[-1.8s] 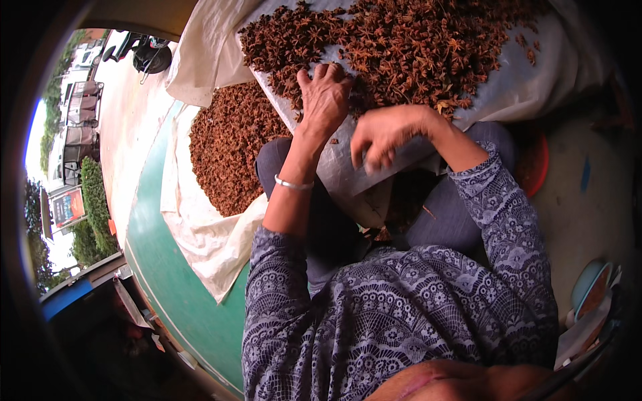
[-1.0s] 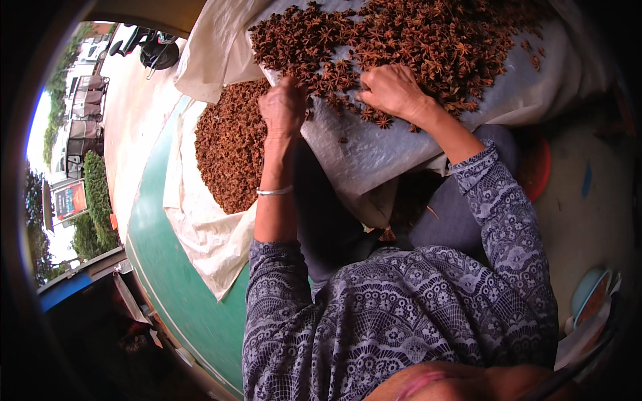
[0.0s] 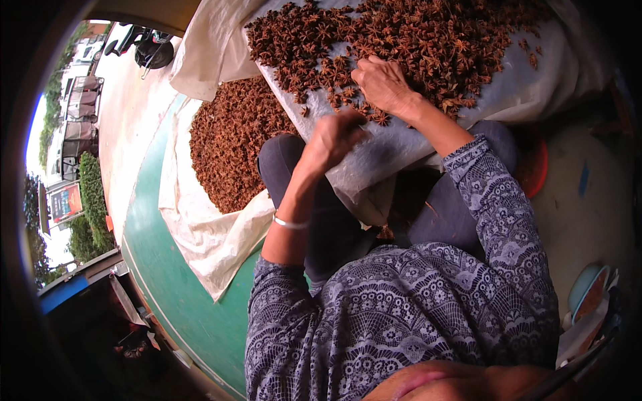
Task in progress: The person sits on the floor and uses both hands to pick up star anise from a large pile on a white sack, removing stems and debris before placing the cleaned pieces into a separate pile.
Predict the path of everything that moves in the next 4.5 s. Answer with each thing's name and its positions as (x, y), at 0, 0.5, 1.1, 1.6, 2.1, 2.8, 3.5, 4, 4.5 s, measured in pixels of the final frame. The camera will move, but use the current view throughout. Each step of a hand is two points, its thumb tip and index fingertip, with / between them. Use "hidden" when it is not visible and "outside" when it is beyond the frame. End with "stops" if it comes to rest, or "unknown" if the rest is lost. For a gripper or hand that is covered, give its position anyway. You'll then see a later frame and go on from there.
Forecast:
left hand: (367, 135)/(363, 122) (338, 61)/(347, 64) (347, 98)/(345, 95) (306, 84)/(302, 76) (338, 92)/(331, 80) (323, 88)/(321, 86) (343, 73)/(347, 76) (365, 141)/(370, 144) (338, 104)/(331, 106)
right hand: (363, 80)/(361, 78) (349, 56)/(348, 55) (361, 94)/(360, 90) (380, 201)/(385, 202) (358, 84)/(352, 73) (350, 93)/(362, 101) (341, 72)/(357, 86) (370, 47)/(379, 20) (364, 95)/(358, 92)

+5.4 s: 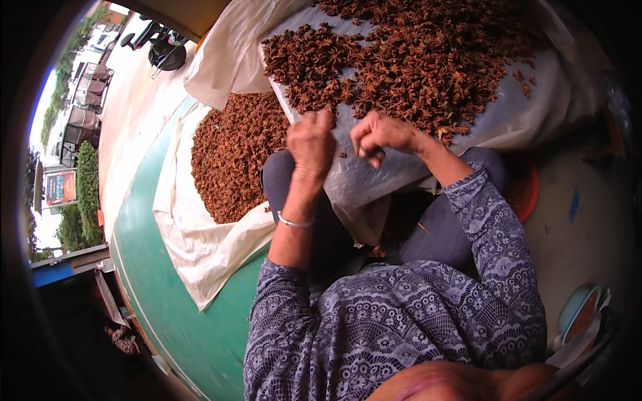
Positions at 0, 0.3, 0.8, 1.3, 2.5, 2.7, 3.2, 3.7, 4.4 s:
left hand: (321, 125)/(324, 119) (375, 145)/(380, 119) (317, 115)/(318, 107) (358, 100)/(357, 98) (340, 122)/(336, 117) (354, 116)/(352, 114) (360, 91)/(353, 96) (349, 89)/(342, 88) (368, 107)/(365, 111)
right hand: (362, 154)/(363, 158) (394, 89)/(385, 72) (367, 110)/(365, 108) (359, 106)/(357, 88) (325, 259)/(276, 221) (318, 353)/(296, 360) (350, 72)/(349, 79) (375, 75)/(371, 70) (373, 80)/(368, 74)

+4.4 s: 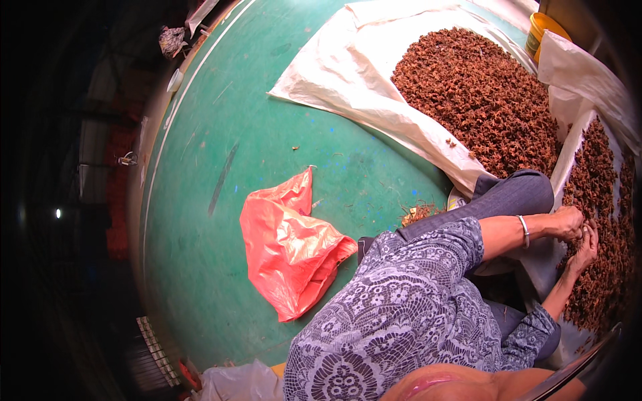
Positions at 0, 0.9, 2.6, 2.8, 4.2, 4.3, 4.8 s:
left hand: (573, 234)/(570, 231) (560, 227)/(571, 223) (569, 227)/(571, 223) (570, 230)/(571, 227) (555, 226)/(562, 225) (560, 218)/(566, 218) (573, 193)/(576, 193)
right hand: (587, 229)/(590, 222) (567, 254)/(578, 243) (578, 237)/(585, 230) (575, 238)/(576, 238) (565, 241)/(565, 248) (565, 241)/(564, 248) (577, 238)/(584, 228)

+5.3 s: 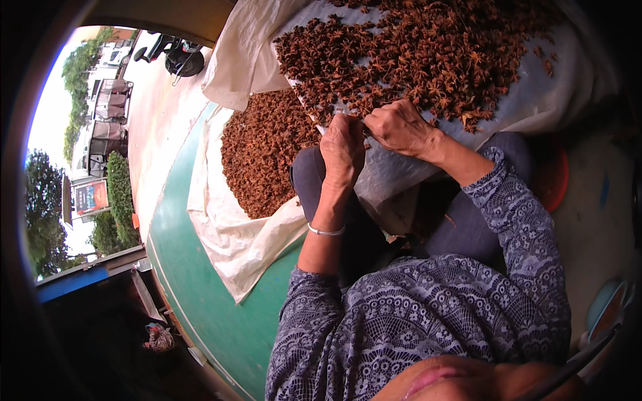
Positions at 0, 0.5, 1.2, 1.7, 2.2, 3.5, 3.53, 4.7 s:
left hand: (358, 125)/(354, 124) (336, 105)/(334, 100) (344, 115)/(340, 115) (367, 109)/(364, 100) (377, 100)/(367, 80) (358, 102)/(351, 103) (365, 103)/(357, 104) (359, 90)/(359, 82)
right hand: (374, 124)/(378, 125) (372, 207)/(380, 212) (365, 138)/(378, 139) (385, 98)/(381, 95) (369, 89)/(365, 90) (386, 122)/(381, 121) (385, 107)/(381, 105) (363, 85)/(372, 85)

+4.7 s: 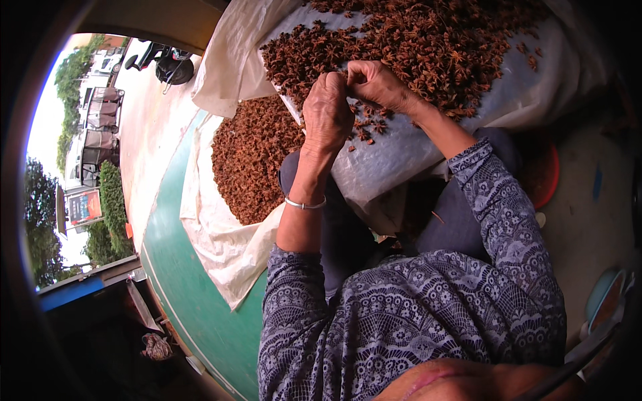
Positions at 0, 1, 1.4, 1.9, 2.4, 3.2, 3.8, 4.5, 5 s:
left hand: (341, 94)/(341, 86) (347, 120)/(348, 112) (327, 111)/(317, 97) (345, 101)/(346, 95) (351, 106)/(347, 101) (303, 97)/(299, 91) (357, 100)/(353, 96) (365, 103)/(365, 97) (336, 103)/(335, 101)
right hand: (345, 89)/(354, 88) (354, 115)/(354, 116) (372, 174)/(374, 179) (365, 95)/(371, 96) (343, 110)/(348, 110) (387, 179)/(373, 184) (357, 87)/(369, 90) (378, 103)/(380, 96) (374, 94)/(375, 98)

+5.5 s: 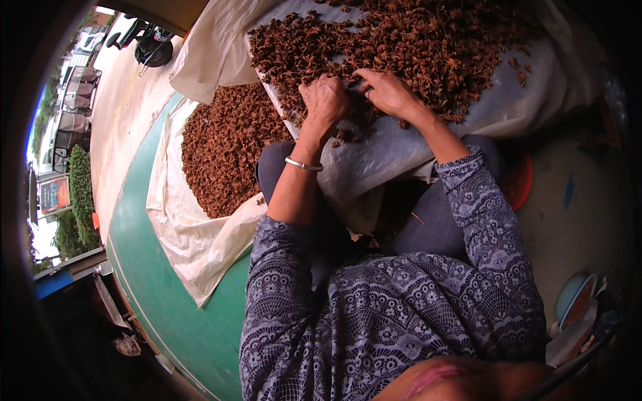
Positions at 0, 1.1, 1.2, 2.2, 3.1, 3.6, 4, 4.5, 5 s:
left hand: (338, 89)/(335, 91) (357, 95)/(353, 91) (360, 99)/(354, 95) (351, 77)/(350, 77) (342, 117)/(338, 113) (320, 107)/(319, 90) (337, 107)/(337, 103) (359, 139)/(364, 144) (323, 99)/(322, 96)
right hand: (371, 89)/(357, 71) (359, 92)/(361, 100) (361, 91)/(364, 101) (362, 79)/(361, 65) (355, 110)/(351, 104) (382, 127)/(372, 128) (368, 91)/(364, 85) (370, 63)/(369, 63) (354, 90)/(352, 88)

